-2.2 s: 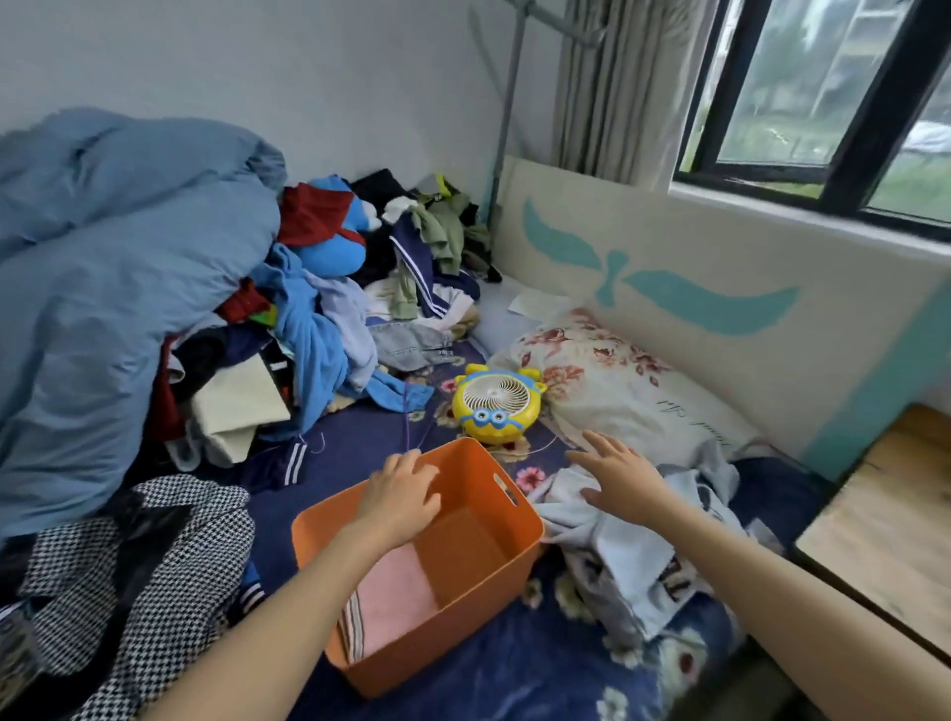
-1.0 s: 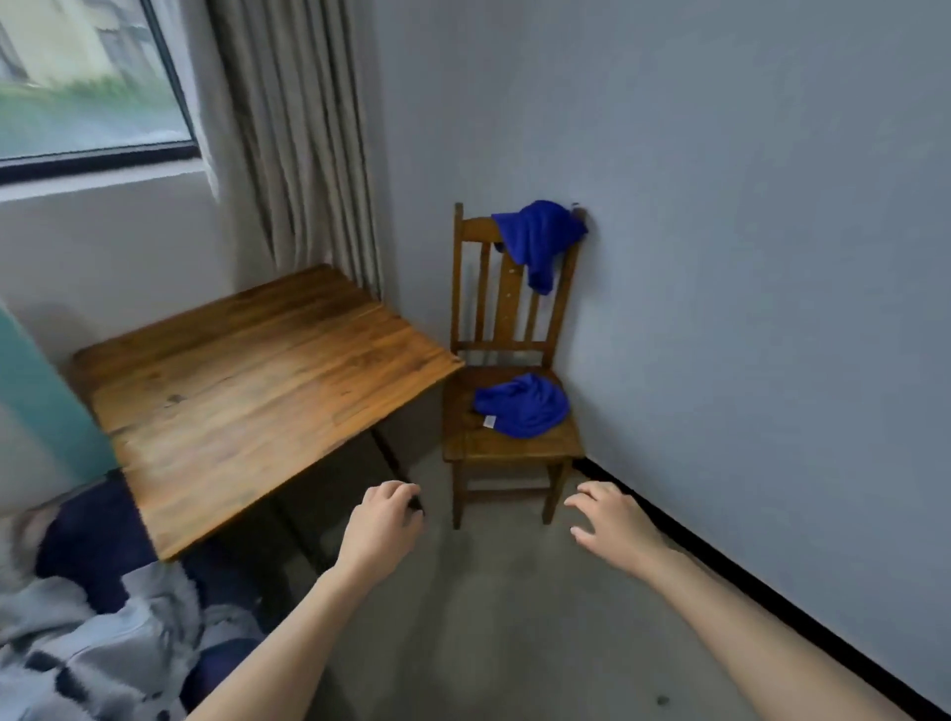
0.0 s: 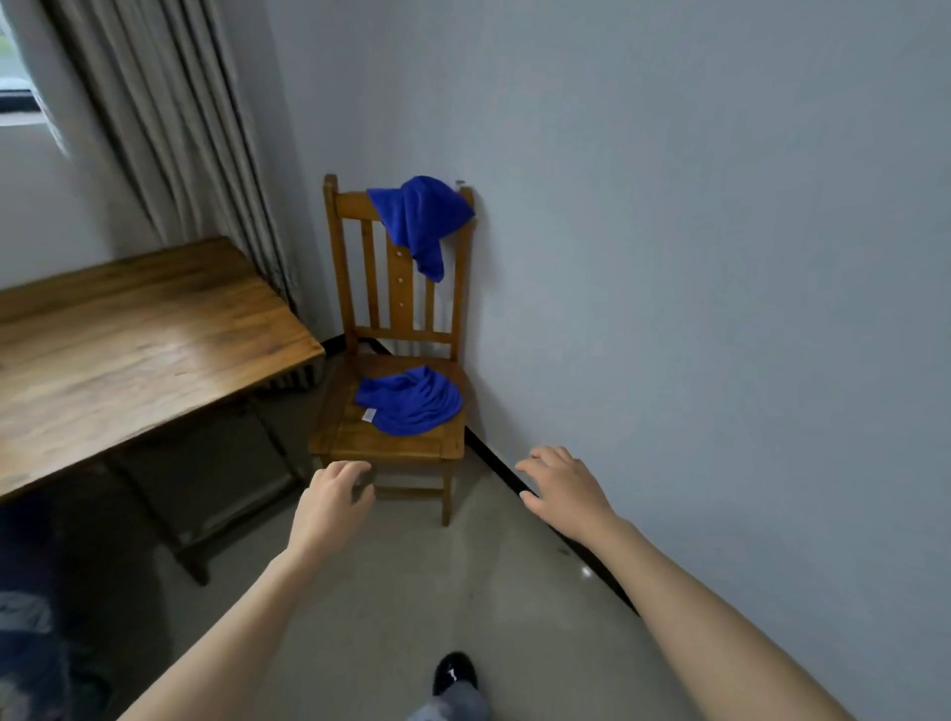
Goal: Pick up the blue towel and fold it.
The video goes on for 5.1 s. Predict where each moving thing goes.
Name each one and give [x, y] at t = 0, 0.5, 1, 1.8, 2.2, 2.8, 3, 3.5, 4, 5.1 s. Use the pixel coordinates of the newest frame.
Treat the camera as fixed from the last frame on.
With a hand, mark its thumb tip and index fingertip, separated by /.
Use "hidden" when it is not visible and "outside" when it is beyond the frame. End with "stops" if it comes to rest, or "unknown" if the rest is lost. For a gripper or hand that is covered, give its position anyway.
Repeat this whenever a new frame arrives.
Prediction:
blue towel with white tag: [412, 400] [412, 400] [412, 400] [412, 400] [413, 406] [411, 344] [414, 312] [384, 289] [372, 300] [379, 289]
left hand: [370, 481]/[367, 459] [431, 373]/[422, 359] [410, 362]/[398, 356] [428, 446]/[417, 430] [423, 458]/[418, 445] [384, 314]/[388, 310] [373, 267]/[378, 261] [357, 179]/[363, 175] [337, 190]/[345, 187] [352, 269]/[352, 262]
right hand: [521, 482]/[513, 454] [544, 364]/[535, 351] [486, 331]/[477, 326] [471, 421]/[457, 410] [476, 428]/[461, 419] [430, 292]/[432, 293] [420, 246]/[422, 245] [383, 227]/[379, 197] [379, 227]/[374, 215] [377, 142]/[377, 140]

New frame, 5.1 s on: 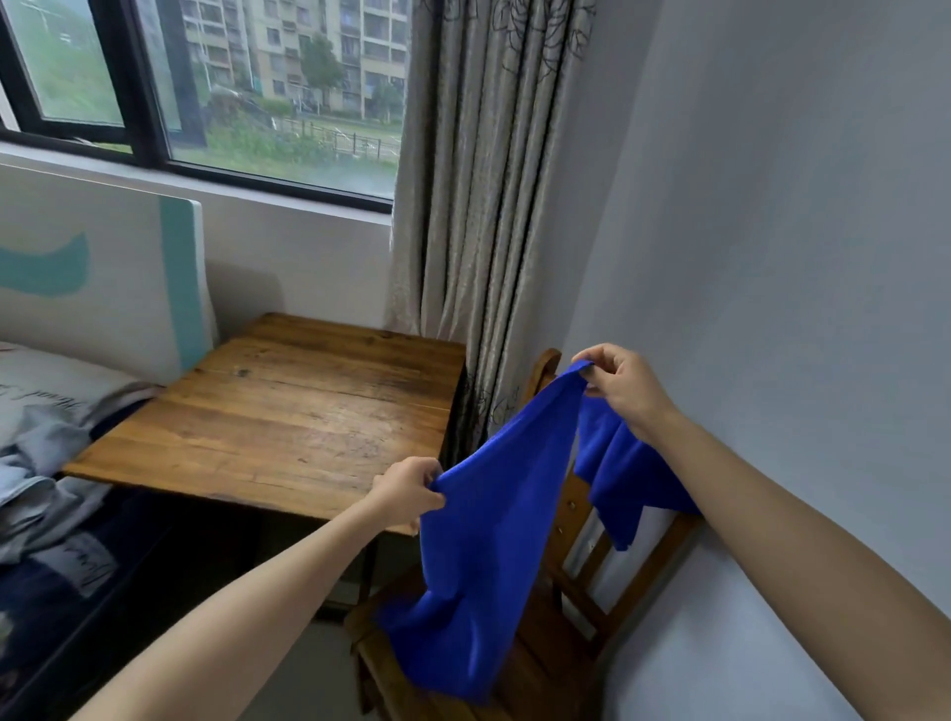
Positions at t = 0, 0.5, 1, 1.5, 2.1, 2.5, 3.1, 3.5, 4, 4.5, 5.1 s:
blue towel with white tag: [487, 532] [487, 509] [496, 512] [497, 442] [503, 552] [488, 664] [480, 680] [475, 691] [469, 665] [465, 667] [469, 684]
left hand: [442, 500]/[447, 492] [401, 467]/[406, 440] [396, 450]/[391, 444] [400, 311]/[395, 307] [394, 493]/[392, 491] [383, 643]/[383, 644] [419, 653]/[417, 651] [408, 605]/[413, 609] [383, 583]/[389, 568] [385, 647]/[374, 633] outside
right hand: [575, 363]/[569, 363] [634, 387]/[626, 384] [658, 396]/[653, 390] [683, 318]/[678, 316] [641, 465]/[635, 466] [615, 611]/[612, 613] [559, 673]/[561, 665] [537, 627]/[553, 619] [535, 571]/[537, 569] [525, 639]/[538, 613] outside/[555, 713]

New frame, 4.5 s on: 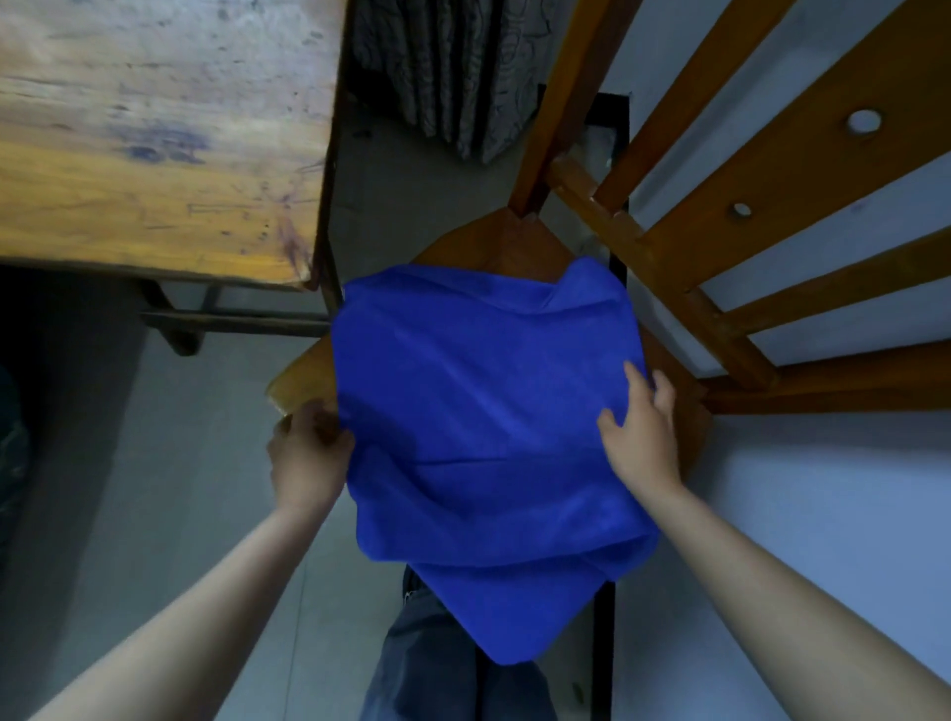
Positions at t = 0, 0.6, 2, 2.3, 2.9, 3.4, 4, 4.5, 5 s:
blue towel with white tag: [493, 443] [503, 469] [503, 460] [498, 461] [495, 479] [498, 573] [493, 474] [494, 458] [502, 475]
left hand: [349, 434]/[329, 407] [380, 586]/[382, 597] [384, 549]/[385, 484] [375, 488]/[371, 464] [350, 511]/[363, 503] [272, 626]/[291, 648] [322, 346]/[323, 323] [350, 334]/[358, 299] [339, 402]/[338, 393]
right hand: [603, 406]/[628, 357] [630, 539]/[642, 489] [592, 355]/[592, 305] [604, 443]/[600, 418] [648, 473]/[649, 466] [741, 517]/[752, 519] [665, 324]/[671, 326] [627, 330]/[624, 292] [656, 360]/[648, 360]

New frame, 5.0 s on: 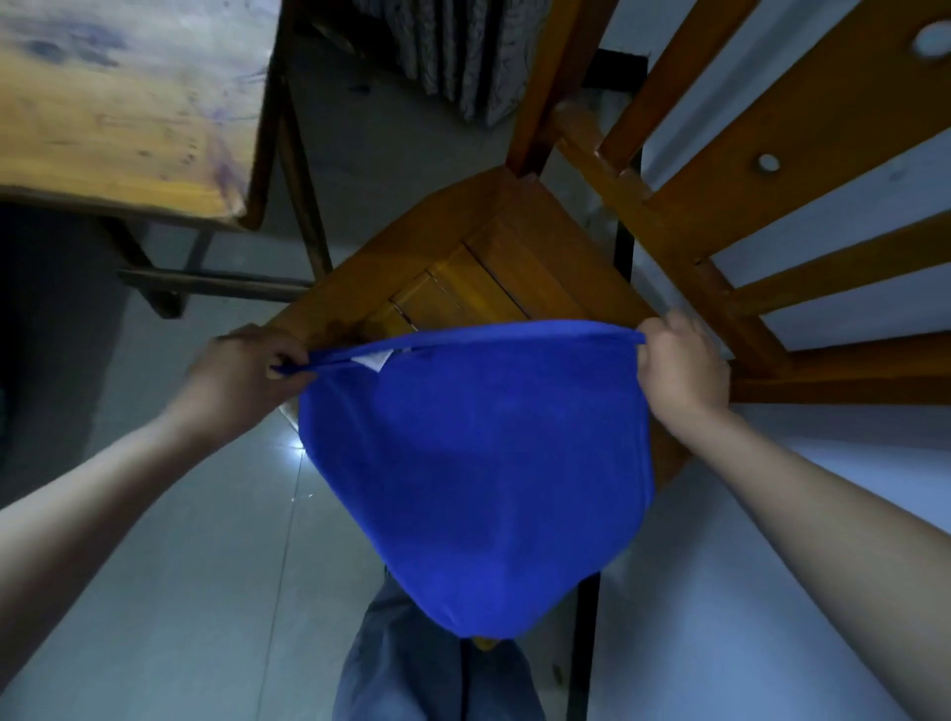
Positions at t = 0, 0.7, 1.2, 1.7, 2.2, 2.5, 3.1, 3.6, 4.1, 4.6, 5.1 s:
blue towel with white tag: [481, 458] hidden [486, 498] [481, 504] [473, 452] [473, 427] [477, 426] [527, 470] [454, 472] [440, 478] [449, 467]
right hand: [658, 340]/[649, 340] outside [723, 554]/[727, 568] [676, 558]/[681, 552] [681, 388]/[688, 385] [645, 358]/[677, 323] [623, 453]/[667, 416] [689, 498]/[703, 485] [434, 496]/[447, 495] [421, 515]/[429, 476] [472, 493]/[500, 433]

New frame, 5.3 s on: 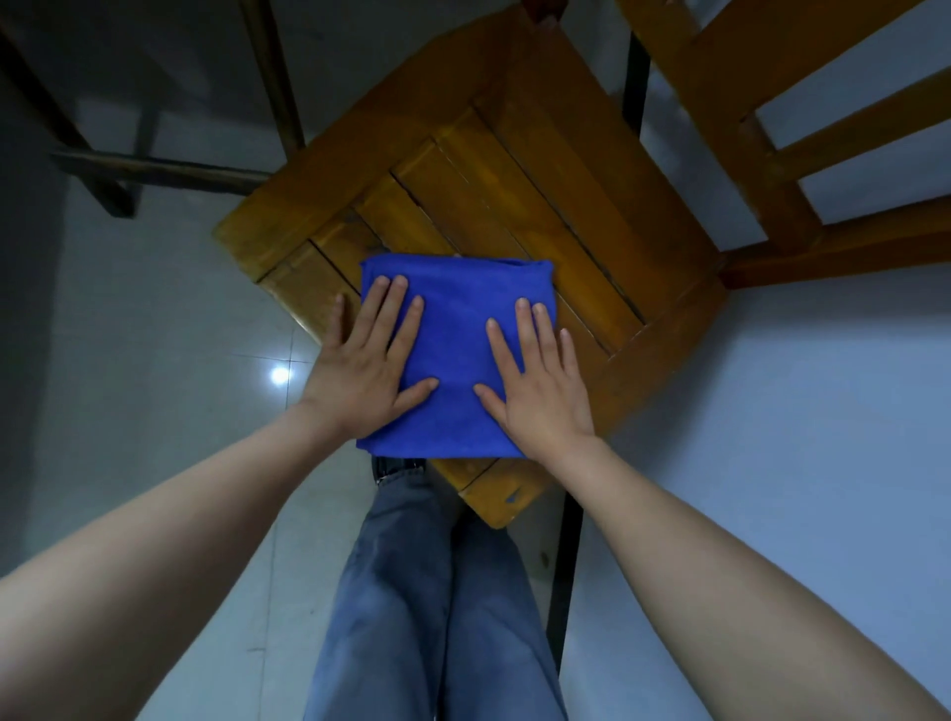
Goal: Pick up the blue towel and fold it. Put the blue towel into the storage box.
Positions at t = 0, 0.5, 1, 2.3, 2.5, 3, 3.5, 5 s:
blue towel with white tag: [455, 357] [467, 410] [477, 432] hidden hidden hidden hidden hidden
left hand: [439, 367]/[410, 296] [407, 505]/[463, 450] [415, 513]/[449, 475] unknown
right hand: [477, 379]/[497, 313] [490, 502]/[502, 450] [532, 538]/[522, 501] unknown

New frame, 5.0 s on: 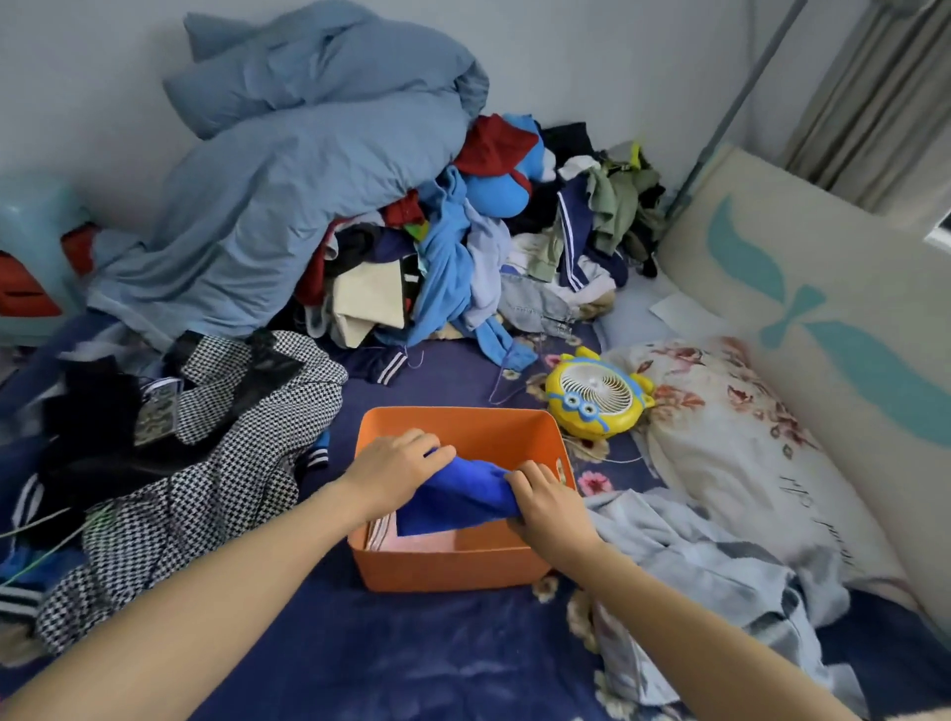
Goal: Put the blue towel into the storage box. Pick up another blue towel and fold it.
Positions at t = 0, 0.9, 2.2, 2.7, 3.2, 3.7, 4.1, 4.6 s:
blue towel with white tag: [455, 495] [437, 475] [417, 517] [424, 502] [424, 502] [424, 502] [424, 502] hidden
left hand: [391, 482]/[441, 456] [382, 498]/[412, 480] [413, 537]/[419, 494] [414, 499]/[414, 465] [471, 411]/[482, 370] [637, 456]/[669, 409] [836, 677]/[890, 625] outside
right hand: [512, 552]/[505, 490] [474, 499]/[468, 473] [441, 528]/[441, 494] [487, 509]/[485, 474] [554, 464]/[561, 422] [711, 548]/[731, 497] outside unknown

